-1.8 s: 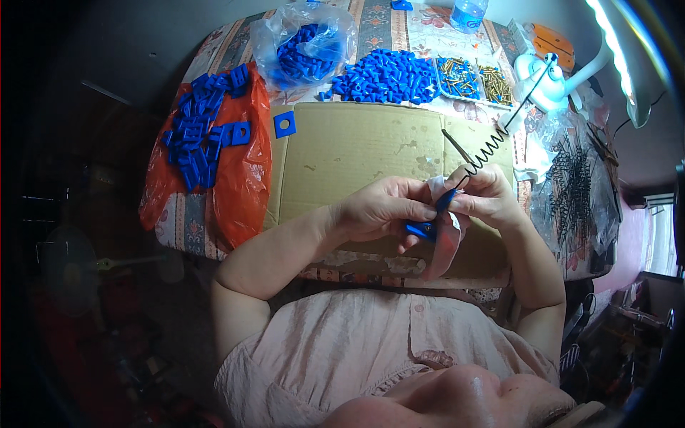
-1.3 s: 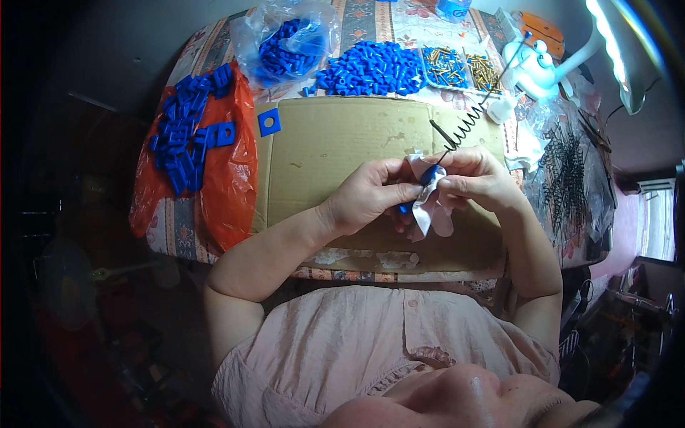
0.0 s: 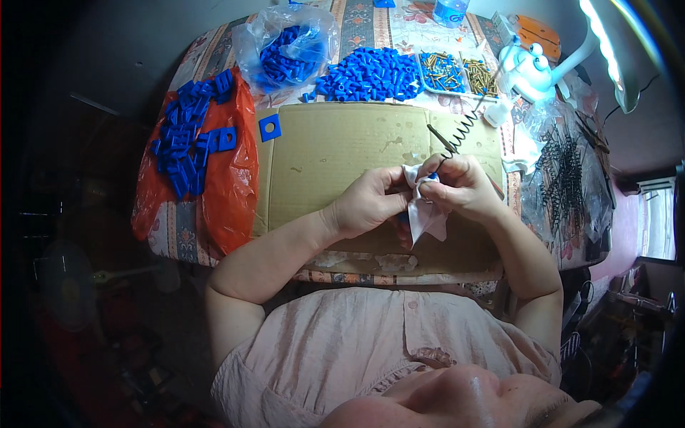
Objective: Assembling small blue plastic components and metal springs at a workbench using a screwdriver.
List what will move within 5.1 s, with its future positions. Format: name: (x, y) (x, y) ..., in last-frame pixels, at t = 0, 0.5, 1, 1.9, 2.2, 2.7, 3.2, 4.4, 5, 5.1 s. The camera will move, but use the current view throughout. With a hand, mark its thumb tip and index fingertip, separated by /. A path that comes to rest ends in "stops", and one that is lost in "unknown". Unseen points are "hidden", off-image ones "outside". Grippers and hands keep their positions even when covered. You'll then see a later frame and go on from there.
spring antenna with blue base: (458, 136) (411, 103) (394, 99) (434, 114) (448, 120) (456, 121) (465, 132) (451, 113) (414, 94) (418, 89)
pale pink cloth: (425, 211) (422, 187) (416, 171) (430, 169) (421, 159) (423, 163) (423, 167) (430, 177) (438, 170) (436, 177)
left hand: (416, 195)/(428, 188) (403, 163)/(416, 161) (388, 152)/(396, 146) (407, 173)/(411, 170) (416, 194)/(414, 173) (419, 195)/(405, 171) (419, 204)/(409, 181) (397, 163)/(403, 159) (393, 157)/(409, 146) (389, 154)/(406, 143)
right hand: (423, 186)/(415, 180) (437, 157)/(423, 139) (428, 175)/(427, 169) (425, 175)/(417, 166) (421, 164)/(419, 165) (426, 165)/(423, 166) (428, 159)/(426, 174) (431, 158)/(416, 156) (436, 150)/(425, 150) (437, 156)/(431, 153)

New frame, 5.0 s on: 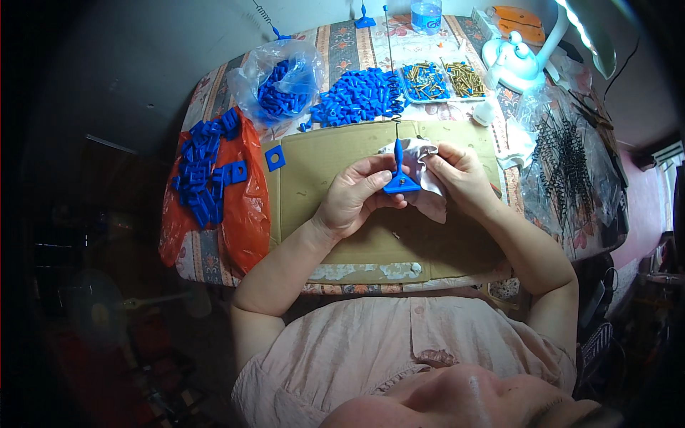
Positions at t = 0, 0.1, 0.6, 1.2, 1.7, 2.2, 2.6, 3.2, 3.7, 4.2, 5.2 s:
spring antenna with blue base: (396, 109) (398, 104) (372, 67) (391, 45) (396, 58) (387, 73) (384, 80) (377, 79) (381, 80) (380, 82) (392, 77)
left hand: (384, 172)/(399, 159) (380, 169)/(396, 157) (386, 129)/(399, 131) (416, 107)/(429, 111) (419, 121)/(431, 123) (411, 115)/(426, 121) (409, 118)/(423, 119) (405, 117)/(418, 113) (407, 117)/(421, 117) (416, 131)/(422, 119) (406, 120)/(417, 113)
right hand: (426, 159)/(416, 160) (429, 164)/(423, 163) (438, 179)/(436, 162) (448, 137)/(437, 114) (436, 149)/(430, 126) (430, 157)/(437, 132) (435, 161)/(446, 135) (431, 159)/(439, 135) (436, 156)/(431, 149) (435, 164)/(439, 142) (433, 163)/(446, 128)

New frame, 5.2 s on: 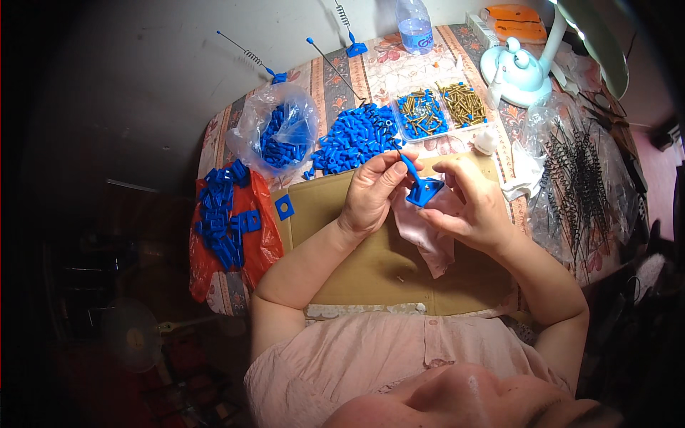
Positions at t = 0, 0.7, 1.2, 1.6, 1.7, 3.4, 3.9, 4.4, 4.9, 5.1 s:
spring antenna with blue base: (379, 123) (381, 124) (378, 124) (373, 134) (376, 139) (555, 155) (417, 125) (380, 122) stops
left hand: (399, 167)/(411, 157) (402, 169)/(418, 158) (407, 174)/(417, 162) (412, 181)/(417, 173) (413, 185)/(414, 178) (387, 177)/(389, 163) (405, 188)/(409, 175) (415, 185)/(421, 172) stops
right hand: (428, 211)/(440, 172) (428, 212)/(436, 187) (431, 209)/(443, 188) (428, 211)/(445, 193) (425, 210)/(443, 196) unknown

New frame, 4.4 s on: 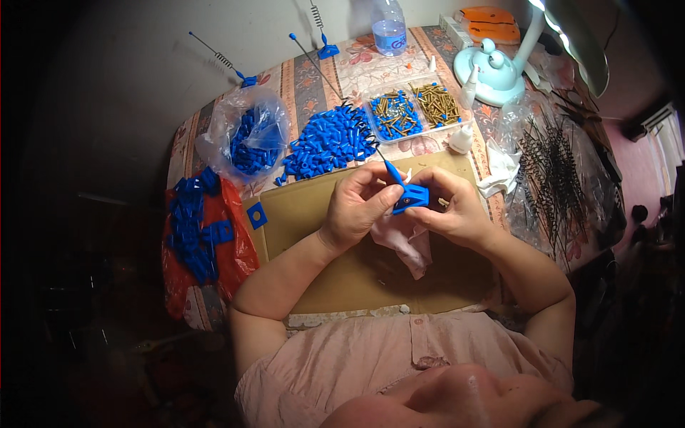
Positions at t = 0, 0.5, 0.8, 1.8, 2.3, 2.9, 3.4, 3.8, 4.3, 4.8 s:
spring antenna with blue base: (362, 125) (364, 118) (363, 119) (177, 29) (206, 63) (195, 71) stops
spring antenna with blue base: (224, 60) (224, 60) (224, 60) (224, 60) (224, 60) (200, 76) (224, 62) (219, 65) (218, 66) (225, 63)
left hand: (392, 188)/(398, 175) (396, 187)/(402, 176) (396, 185)/(401, 177) (261, 39)/(258, 46) (255, 78)/(252, 81) (222, 87)/(220, 93) (257, 71)/(253, 73) (247, 74)/(244, 78) stops
right hand: (409, 214)/(411, 191) (415, 208)/(403, 191) (417, 208)/(404, 190) (412, 225)/(399, 192) (415, 230)/(401, 205) (415, 228)/(400, 208) stops

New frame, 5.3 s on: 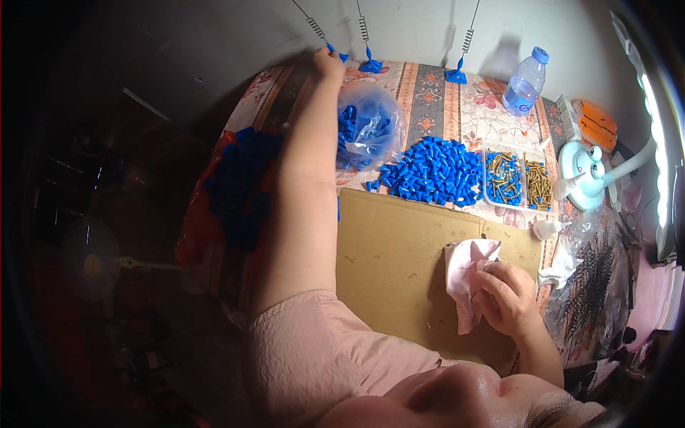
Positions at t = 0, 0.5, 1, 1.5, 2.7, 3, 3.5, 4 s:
spring antenna with blue base: (316, 28) (291, 47) (300, 62) (303, 65) (297, 43) (303, 46) (299, 44) (287, 43)
left hand: (340, 54)/(336, 55) (312, 69)/(307, 67) (323, 68)/(314, 71) (296, 73)/(295, 67) (319, 62)/(321, 62) (302, 75)/(301, 71) (324, 78)/(312, 75) (318, 60)/(314, 64)

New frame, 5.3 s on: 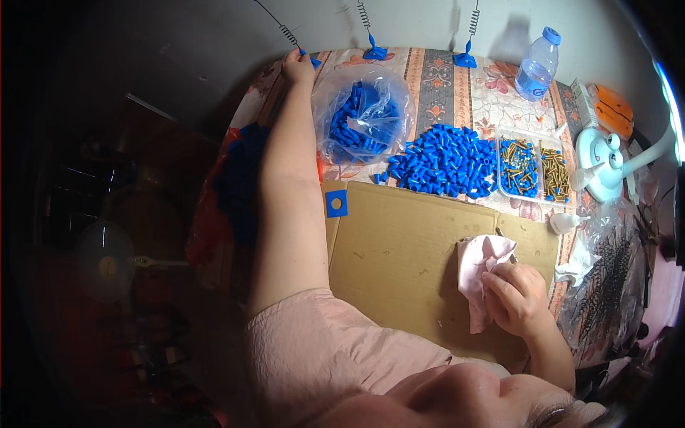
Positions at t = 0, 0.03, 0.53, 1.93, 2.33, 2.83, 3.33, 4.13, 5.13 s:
spring antenna with blue base: (364, 15) (364, 15) (364, 15) outside (541, 131) (551, 149) (546, 154) (497, 201) (483, 245)
pale pink cloth: (479, 274) (479, 274) (479, 274) (479, 274) (479, 274) (479, 274) (479, 274) (487, 273) (501, 280)
left hand: (308, 54)/(301, 51) (309, 54)/(301, 51) (318, 67)/(313, 56) (428, 48)/(428, 46) (536, 182)/(537, 187) (539, 188)/(546, 196) (536, 208)/(543, 202) (482, 252)/(480, 252) (480, 292)/(482, 283)
right hand: (488, 294)/(491, 276) (487, 294)/(490, 276) (487, 294)/(490, 276) (511, 279)/(521, 259) (537, 247)/(560, 206) (532, 246)/(549, 220) (530, 250)/(557, 228) (503, 274)/(516, 268) (505, 283)/(491, 264)

